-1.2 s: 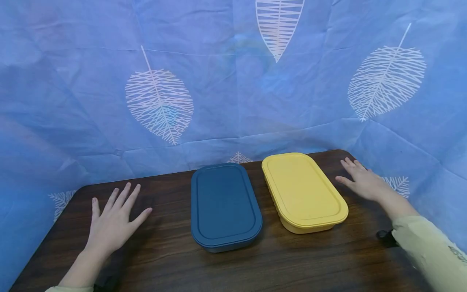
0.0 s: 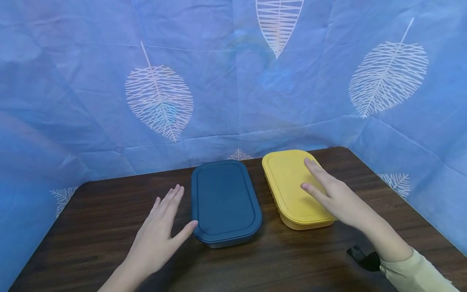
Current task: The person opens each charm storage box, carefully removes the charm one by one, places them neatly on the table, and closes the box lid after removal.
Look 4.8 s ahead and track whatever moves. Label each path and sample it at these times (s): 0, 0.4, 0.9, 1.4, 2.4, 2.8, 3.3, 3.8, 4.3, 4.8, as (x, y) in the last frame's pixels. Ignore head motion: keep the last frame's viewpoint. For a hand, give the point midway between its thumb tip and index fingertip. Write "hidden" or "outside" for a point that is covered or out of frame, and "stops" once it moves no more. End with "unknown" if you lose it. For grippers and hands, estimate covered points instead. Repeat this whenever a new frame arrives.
dark blue box lid: (225, 201) (225, 201) (225, 201) (225, 200) (225, 200) (226, 201) (223, 196) (213, 195) (199, 197) (187, 199)
left hand: (196, 204) (205, 210) unknown
right hand: (309, 172) (272, 194) (255, 211) (253, 214) (254, 214) (254, 213) (253, 209) (247, 199) (237, 192) (223, 198)

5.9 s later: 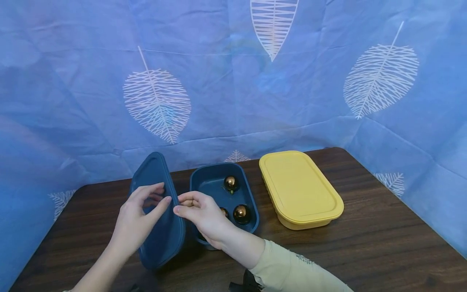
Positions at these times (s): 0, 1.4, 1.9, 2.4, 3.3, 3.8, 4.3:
dark blue box lid: (159, 211) (125, 204) (126, 212) (112, 219) (104, 231) (106, 233) (107, 234)
left hand: (173, 189) (117, 189) (98, 196) (81, 202) (78, 218) (79, 227) (81, 231)
right hand: (180, 204) (130, 224) (146, 238) (147, 247) (141, 248) (139, 245) (138, 245)

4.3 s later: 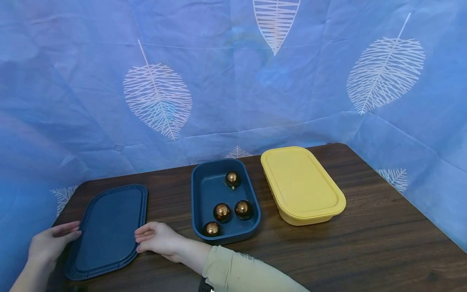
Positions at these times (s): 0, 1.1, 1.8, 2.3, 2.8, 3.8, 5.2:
left hand: (84, 227) (116, 197) (182, 188) (212, 188) (244, 189) (283, 199) (289, 201)
right hand: (140, 241) (138, 235) (188, 205) (231, 190) (259, 183) (302, 175) (330, 174)

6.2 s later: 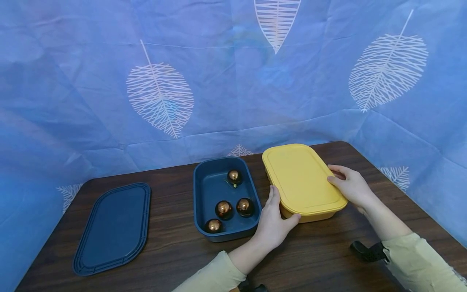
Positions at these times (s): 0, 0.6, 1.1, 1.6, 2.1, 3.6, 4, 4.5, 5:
yellow box lid: (304, 178) (302, 172) (295, 170) (278, 169) (257, 168) (192, 173) (173, 174) (162, 172) (146, 184)
left hand: (293, 198) (292, 194) (280, 195) (262, 196) (240, 200) (196, 163) (172, 161) (151, 162) (116, 173)
right hand: (334, 170) (335, 162) (328, 160) (312, 159) (287, 157) (201, 163) (175, 174) (172, 196) (176, 223)

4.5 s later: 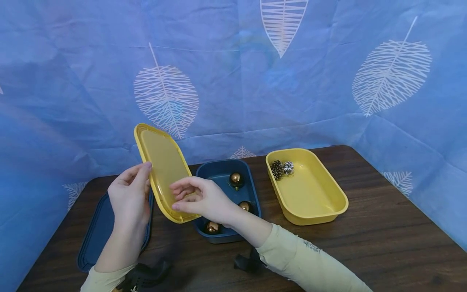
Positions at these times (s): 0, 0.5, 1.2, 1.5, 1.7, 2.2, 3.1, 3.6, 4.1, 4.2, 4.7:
yellow box lid: (168, 172) (152, 184) (157, 204) (161, 207) (165, 209) (171, 210) (179, 210) stops
dark blue storage box: (228, 200) (228, 200) (228, 200) (228, 200) (228, 200) (232, 197) (237, 196) stops
left hand: (156, 162) (123, 172) (133, 193) (142, 195) (146, 199) (152, 205) (158, 211) (159, 210) (177, 194) (183, 194) (209, 199)
right hand: (177, 196) (180, 222) (177, 244) (180, 246) (181, 248) (185, 248) (192, 248) (193, 248) (196, 251) (199, 245) (224, 216)

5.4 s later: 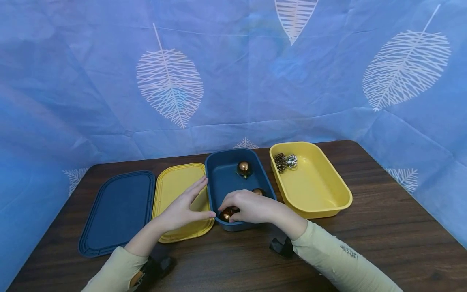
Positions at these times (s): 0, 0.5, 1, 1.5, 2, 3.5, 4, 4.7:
shiny bronze ball charm: (228, 214) (229, 208) (219, 214) (210, 257) stops
shiny bronze ball charm: (237, 203) (237, 203) (237, 203) (237, 203) (237, 203) (237, 199) (236, 197) (229, 235)
right hand: (229, 217) (230, 208) (224, 214) (212, 255) (208, 252) (235, 201) (237, 199) (237, 238)

